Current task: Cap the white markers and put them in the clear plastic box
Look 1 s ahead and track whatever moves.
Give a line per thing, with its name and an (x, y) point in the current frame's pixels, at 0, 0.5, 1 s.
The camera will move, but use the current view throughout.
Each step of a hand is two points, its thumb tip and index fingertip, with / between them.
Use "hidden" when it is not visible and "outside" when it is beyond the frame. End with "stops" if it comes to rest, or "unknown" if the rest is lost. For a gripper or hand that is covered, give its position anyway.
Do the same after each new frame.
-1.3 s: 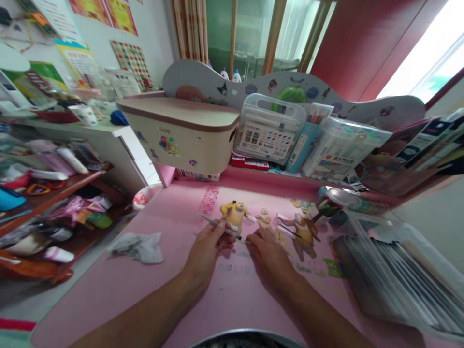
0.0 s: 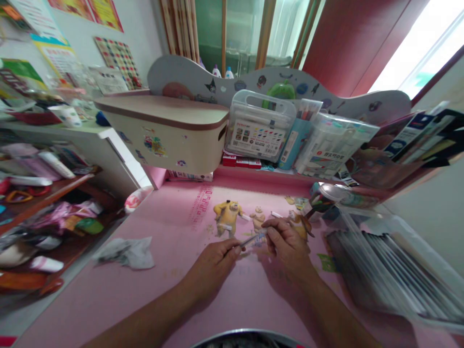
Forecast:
right hand: (266, 228)/(263, 228) (258, 235)/(255, 239) (255, 233)/(255, 238)

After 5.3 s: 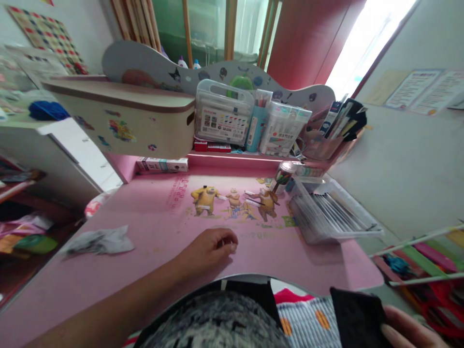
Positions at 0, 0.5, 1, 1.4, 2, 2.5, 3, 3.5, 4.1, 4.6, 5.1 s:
black smartphone: hidden (278, 269) (273, 255) (272, 255) (271, 254) (270, 253) (267, 249) (268, 248) (266, 246) (267, 250) (285, 259)
left hand: (234, 250)/(237, 253) (273, 335)/(276, 291) (274, 302)/(274, 272) (270, 302)/(274, 268) (269, 300)/(272, 270) (270, 299)/(275, 267) (269, 292)/(272, 265) (268, 296)/(271, 267) (267, 287)/(269, 261) (270, 293)/(270, 265) (270, 323)/(272, 287)

